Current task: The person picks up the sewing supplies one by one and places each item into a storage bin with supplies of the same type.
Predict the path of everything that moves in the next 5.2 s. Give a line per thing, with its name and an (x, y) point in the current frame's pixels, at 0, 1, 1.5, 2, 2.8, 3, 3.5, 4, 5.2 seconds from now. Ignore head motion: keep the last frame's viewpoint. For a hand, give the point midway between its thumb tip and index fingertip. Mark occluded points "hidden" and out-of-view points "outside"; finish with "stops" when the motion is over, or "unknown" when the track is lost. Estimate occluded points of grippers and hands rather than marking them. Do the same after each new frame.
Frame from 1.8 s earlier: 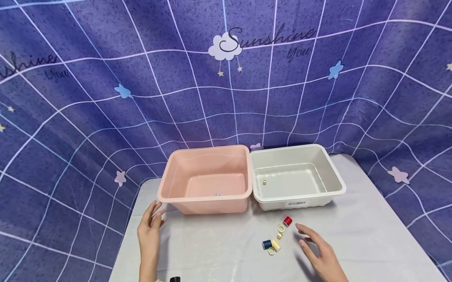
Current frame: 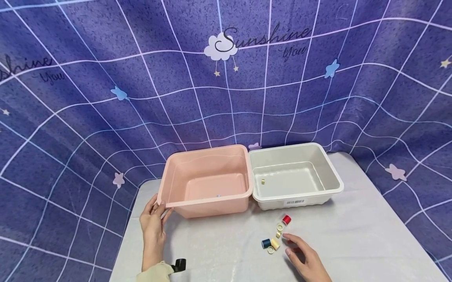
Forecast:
blue thread spool: (266, 244) (266, 244) (266, 244) (266, 244) (266, 243) (267, 242) (268, 238) (268, 237) (272, 208)
right hand: (279, 242) (267, 241) (266, 245) (265, 244) (262, 243) (262, 243) (264, 239) (264, 237) (268, 208)

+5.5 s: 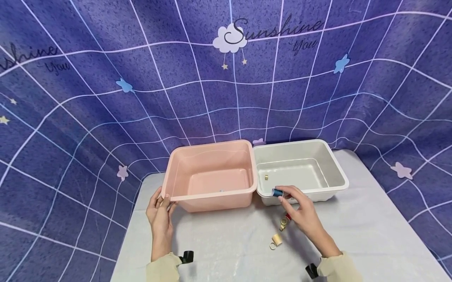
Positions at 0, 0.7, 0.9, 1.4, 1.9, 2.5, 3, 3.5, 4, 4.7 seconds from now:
blue thread spool: (278, 193) (281, 178) (280, 176) (271, 171) (254, 171) (247, 167) (241, 167) hidden hidden hidden
right hand: (273, 194) (276, 179) (276, 177) (267, 172) (249, 171) (242, 167) (236, 168) (236, 167) (236, 168) (240, 174)

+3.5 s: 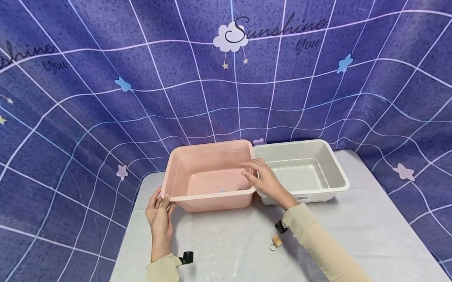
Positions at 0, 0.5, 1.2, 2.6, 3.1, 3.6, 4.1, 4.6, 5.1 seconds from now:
right hand: (236, 168) (237, 169) (240, 174) (258, 206) (261, 207) (265, 210) (264, 216) (265, 223) (270, 223)

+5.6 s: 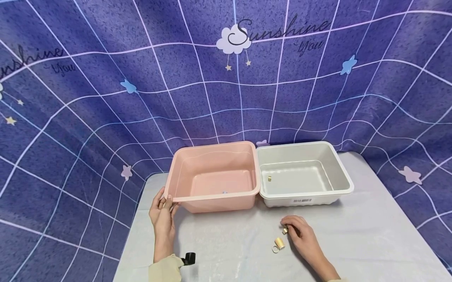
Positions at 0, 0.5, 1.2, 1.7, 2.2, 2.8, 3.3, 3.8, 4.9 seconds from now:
red thread spool: hidden hidden hidden hidden hidden (303, 227) (301, 225) (297, 221) (286, 209)
right hand: (280, 224) (287, 226) (288, 226) (289, 225) (293, 224) (290, 221) (288, 219) (283, 215) (271, 206)

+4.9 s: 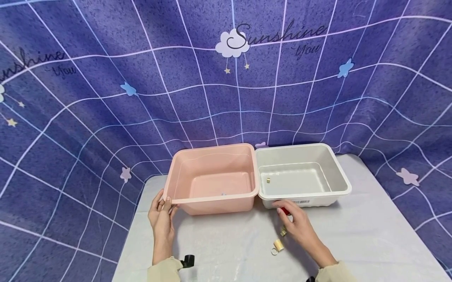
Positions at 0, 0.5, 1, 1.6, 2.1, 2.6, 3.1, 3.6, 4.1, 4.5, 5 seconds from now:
red thread spool: (285, 211) (279, 199) (262, 188) (250, 177) (238, 168) (232, 166) (229, 163) (223, 169) (216, 175) stops
right hand: (270, 208) (264, 197) (249, 187) (236, 176) (224, 170) (220, 167) stops

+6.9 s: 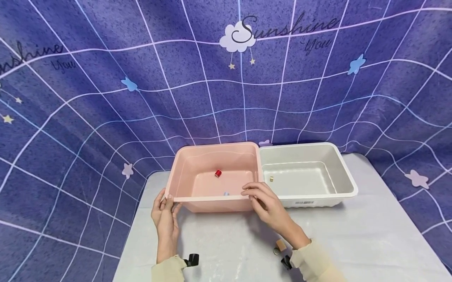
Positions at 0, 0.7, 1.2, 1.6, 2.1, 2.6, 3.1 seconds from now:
right hand: (241, 195) (252, 202) (258, 210) (259, 216) (260, 229) (261, 235) (264, 241)

